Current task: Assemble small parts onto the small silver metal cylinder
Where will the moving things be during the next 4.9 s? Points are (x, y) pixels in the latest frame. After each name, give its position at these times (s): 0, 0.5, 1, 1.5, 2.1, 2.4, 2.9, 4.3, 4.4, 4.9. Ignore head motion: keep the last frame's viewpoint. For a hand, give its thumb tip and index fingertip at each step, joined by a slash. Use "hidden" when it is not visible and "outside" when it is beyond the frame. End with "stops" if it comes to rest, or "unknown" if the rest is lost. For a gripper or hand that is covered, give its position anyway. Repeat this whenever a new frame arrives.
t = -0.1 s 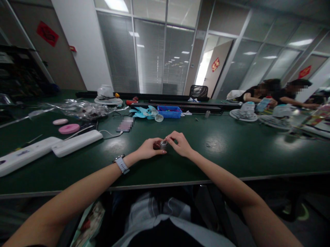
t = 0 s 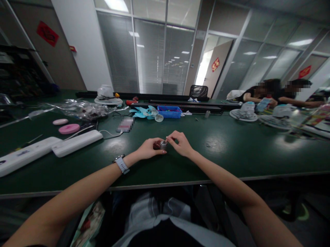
right hand: (168, 139)/(167, 142) (166, 142)/(164, 143) (167, 139)/(167, 142) (166, 141)/(163, 143) (168, 139)/(166, 142) (167, 140)/(164, 142) (168, 139)/(166, 141) (165, 143)/(163, 141) (164, 143)/(163, 141) (174, 147)/(171, 146)

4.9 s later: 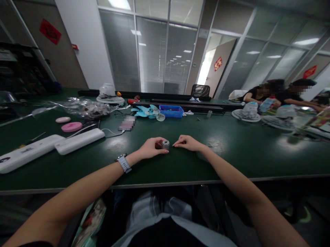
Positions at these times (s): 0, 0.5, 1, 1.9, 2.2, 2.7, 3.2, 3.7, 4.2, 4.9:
left hand: (168, 153)/(168, 143) (166, 150)/(167, 141) (167, 152)/(168, 144) (166, 142)/(165, 140) (164, 138)/(165, 136) (155, 149)/(158, 141) (157, 147)/(157, 142) (152, 144)/(156, 141) (158, 142)/(158, 138) (157, 144)/(158, 142)
right hand: (176, 146)/(173, 145) (175, 148)/(173, 145) (166, 141)/(163, 139) (169, 147)/(165, 140) (164, 151)/(164, 143) (167, 150)/(168, 143) stops

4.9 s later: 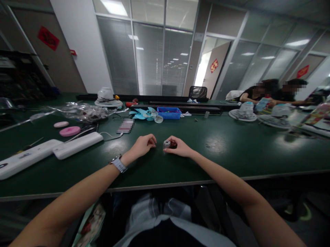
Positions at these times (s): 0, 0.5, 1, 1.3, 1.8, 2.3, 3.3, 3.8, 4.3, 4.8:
left hand: (155, 146)/(156, 143) (165, 138)/(168, 133) (167, 141)/(167, 137) (167, 142)/(167, 136) (167, 145)/(164, 135) (166, 151)/(164, 135) (166, 151)/(164, 138) stops
right hand: (165, 151)/(166, 144) (165, 151)/(166, 143) (163, 152)/(164, 144) (163, 152)/(165, 145) (164, 152)/(166, 146) (168, 148)/(161, 142) (164, 142)/(164, 142) (166, 141)/(163, 142) (166, 142)/(162, 139) (167, 138)/(166, 129)

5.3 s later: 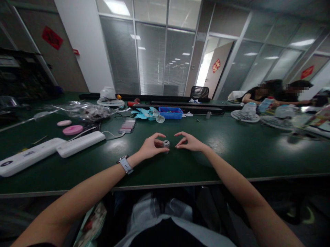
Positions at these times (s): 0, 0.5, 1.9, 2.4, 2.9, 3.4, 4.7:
right hand: (178, 148)/(175, 136) (174, 144)/(173, 135) (166, 143)/(167, 135) (178, 148)/(178, 144) (178, 150)/(178, 146) (166, 142)/(167, 138) (177, 148)/(175, 142)

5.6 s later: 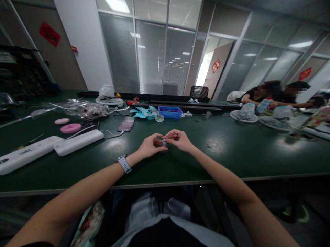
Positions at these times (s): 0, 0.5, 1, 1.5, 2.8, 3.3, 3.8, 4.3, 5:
right hand: (166, 141)/(166, 137) (169, 134)/(170, 130) (165, 140)/(167, 133) (165, 139)/(166, 135) (165, 140)/(166, 133) (173, 136)/(175, 130) (179, 150)/(173, 142) (171, 138)/(172, 134) (166, 140)/(166, 136)

